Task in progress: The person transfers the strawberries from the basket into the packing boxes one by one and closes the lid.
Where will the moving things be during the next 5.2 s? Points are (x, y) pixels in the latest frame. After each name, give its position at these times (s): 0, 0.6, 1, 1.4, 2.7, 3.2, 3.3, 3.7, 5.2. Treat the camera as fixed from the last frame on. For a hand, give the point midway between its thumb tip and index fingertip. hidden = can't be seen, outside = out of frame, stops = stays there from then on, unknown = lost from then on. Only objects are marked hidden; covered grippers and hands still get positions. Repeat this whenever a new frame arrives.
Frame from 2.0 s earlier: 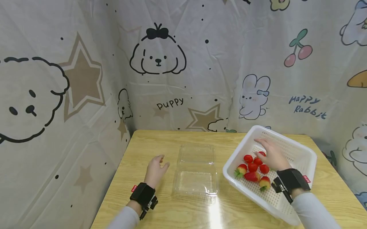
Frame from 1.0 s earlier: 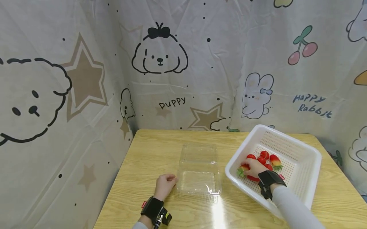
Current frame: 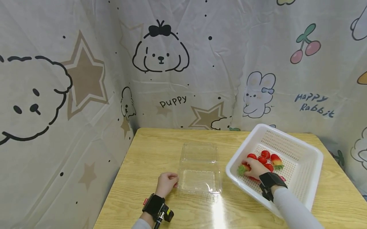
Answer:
red and yellow strawberry with green leaves: (244, 169) (251, 154) (239, 142) (213, 145) (190, 171) (188, 176) (188, 176) hidden (190, 175)
right hand: (236, 167) (241, 154) (230, 143) (206, 146) (186, 172) stops

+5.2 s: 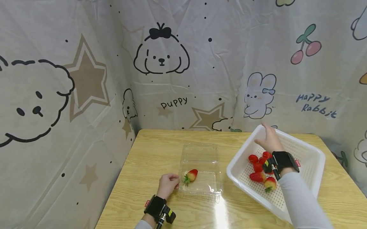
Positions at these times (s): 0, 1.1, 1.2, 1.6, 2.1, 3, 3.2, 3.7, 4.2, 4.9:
small round red strawberry: (253, 159) (252, 159) (252, 159) (252, 160) (256, 154) (242, 126) (229, 126) (206, 145) (202, 166) (204, 175)
right hand: (252, 131) (244, 158) (244, 159) (244, 159) (248, 153) (235, 125) (222, 127) (199, 145) (195, 166) (200, 175)

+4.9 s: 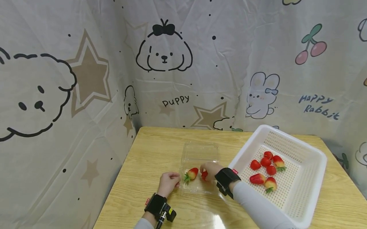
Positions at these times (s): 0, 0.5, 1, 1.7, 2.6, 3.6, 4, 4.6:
small pointed red strawberry: (255, 165) (255, 165) (255, 165) (255, 165) (255, 165) (250, 169) (252, 165) (249, 134)
right hand: (200, 173) (200, 175) (197, 170) (228, 123) (247, 151) (243, 167) (245, 163) (240, 135)

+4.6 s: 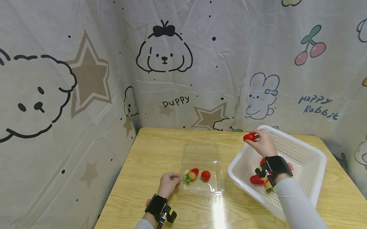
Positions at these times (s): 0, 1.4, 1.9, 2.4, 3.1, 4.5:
small pointed red strawberry: (249, 137) (201, 177) (201, 185) stops
right hand: (241, 136) (195, 176) (195, 182) (194, 181) (217, 133) (250, 177)

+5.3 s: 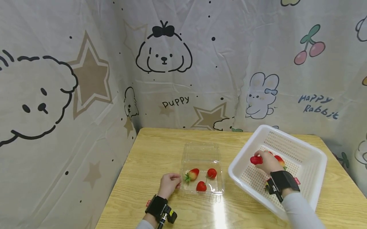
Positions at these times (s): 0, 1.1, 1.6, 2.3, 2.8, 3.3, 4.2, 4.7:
long deep red strawberry: (256, 160) (211, 148) (197, 168) (201, 177) stops
right hand: (248, 159) (204, 147) (192, 166) (197, 175) (197, 176) (197, 176) (224, 136) (255, 145)

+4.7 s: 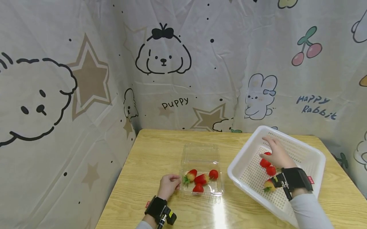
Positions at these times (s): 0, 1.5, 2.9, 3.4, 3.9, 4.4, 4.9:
red and yellow strawberry with green leaves: (270, 186) (269, 177) (212, 167) (210, 180) (208, 182) stops
right hand: (254, 146) (258, 174) (203, 162) (202, 177) (199, 181) (199, 180) (199, 166)

